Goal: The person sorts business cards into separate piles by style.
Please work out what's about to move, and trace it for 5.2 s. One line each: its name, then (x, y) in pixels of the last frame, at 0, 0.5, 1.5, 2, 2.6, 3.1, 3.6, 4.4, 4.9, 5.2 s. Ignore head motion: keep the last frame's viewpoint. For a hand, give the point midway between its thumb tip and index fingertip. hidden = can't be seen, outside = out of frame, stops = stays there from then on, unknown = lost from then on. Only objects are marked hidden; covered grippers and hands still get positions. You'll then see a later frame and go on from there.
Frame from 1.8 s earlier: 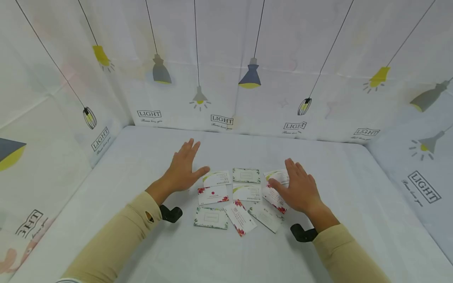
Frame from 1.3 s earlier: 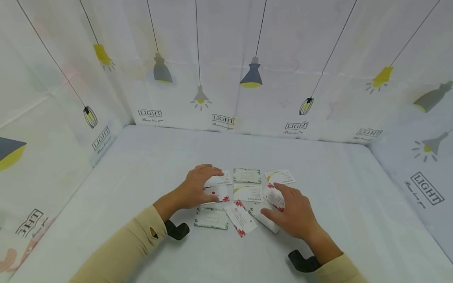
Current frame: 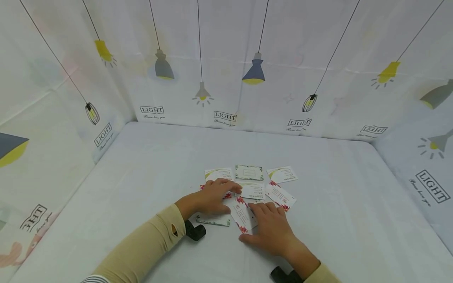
white business card with red flowers: (242, 215) (240, 215) (240, 211) (241, 201) (237, 191) (230, 174) (224, 166) (215, 154) (212, 153) (210, 154)
left hand: (242, 199) (241, 200) (240, 197) (236, 194) (231, 184) (225, 171) (218, 161) (210, 150) (207, 150) (205, 151)
right hand: (250, 219) (248, 219) (254, 213) (258, 203) (255, 194) (250, 175) (242, 166) (232, 154) (228, 153) (226, 153)

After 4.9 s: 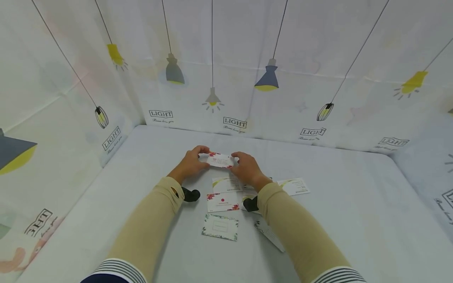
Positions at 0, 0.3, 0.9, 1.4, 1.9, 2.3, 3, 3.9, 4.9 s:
red floral business card with round logo: (223, 202) (223, 202) (223, 202) (223, 202) (223, 202) (223, 202) (222, 202) (222, 202) (219, 180)
left hand: (215, 156) (214, 157) (212, 159) (213, 159) (213, 160) (216, 168) (218, 201) (216, 200) (213, 176)
right hand: (238, 160) (235, 160) (234, 161) (234, 162) (237, 161) (235, 169) (236, 198) (238, 199) (238, 181)

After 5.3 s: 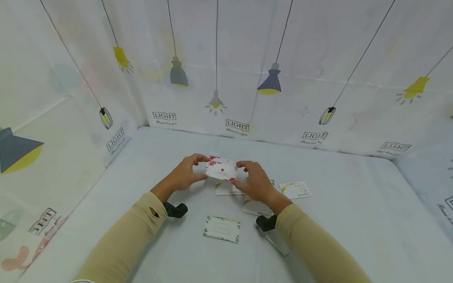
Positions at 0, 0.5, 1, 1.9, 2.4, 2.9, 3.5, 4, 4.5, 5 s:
left hand: (215, 167) (215, 160) (215, 159) (214, 160) (215, 160) (214, 160) (226, 160) (249, 171) (270, 191) (287, 203)
right hand: (240, 172) (238, 165) (236, 162) (236, 162) (236, 163) (236, 163) (245, 167) (268, 179) (296, 207) (304, 216)

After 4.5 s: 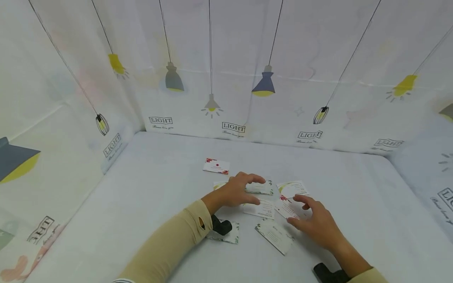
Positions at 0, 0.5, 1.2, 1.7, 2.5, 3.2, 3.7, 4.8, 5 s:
white business card with red flowers: (290, 210) (292, 211) (291, 210) (292, 207) (276, 202) (245, 183) (227, 172) (218, 165) (218, 165)
left hand: (267, 191) (284, 202) (286, 203) (289, 199) (276, 197) (245, 179) (229, 170) (219, 164) (219, 164)
right hand: (293, 206) (301, 215) (304, 214) (307, 210) (291, 205) (262, 183) (244, 172) (232, 164) (232, 165)

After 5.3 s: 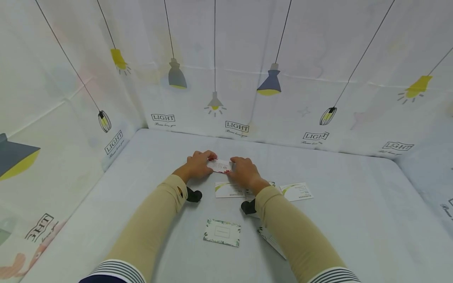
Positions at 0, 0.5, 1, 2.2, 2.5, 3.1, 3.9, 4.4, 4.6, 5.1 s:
white business card with yellow curve: (229, 189) (229, 189) (229, 189) (231, 189) (233, 186) (245, 170) stops
left hand: (221, 164) (220, 164) (222, 163) (228, 188) (229, 184) (240, 167) stops
right hand: (235, 166) (235, 165) (237, 167) (245, 187) (247, 184) (260, 169) stops

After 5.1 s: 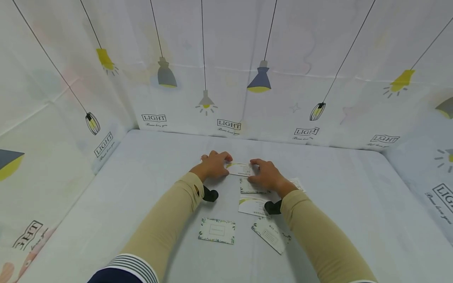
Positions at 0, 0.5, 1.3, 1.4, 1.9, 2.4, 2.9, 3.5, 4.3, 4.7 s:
white business card with yellow curve: (253, 205) (253, 205) (253, 205) (253, 205) (255, 206) (255, 206) (251, 195) (244, 173) (239, 168) (239, 169)
left hand: (235, 167) (236, 168) (248, 202) (248, 204) (249, 206) (248, 205) (244, 191) (237, 170) (234, 166) (234, 167)
right hand: (254, 169) (259, 171) (267, 201) (268, 204) (269, 206) (269, 205) (267, 195) (260, 172) (255, 167) (255, 168)

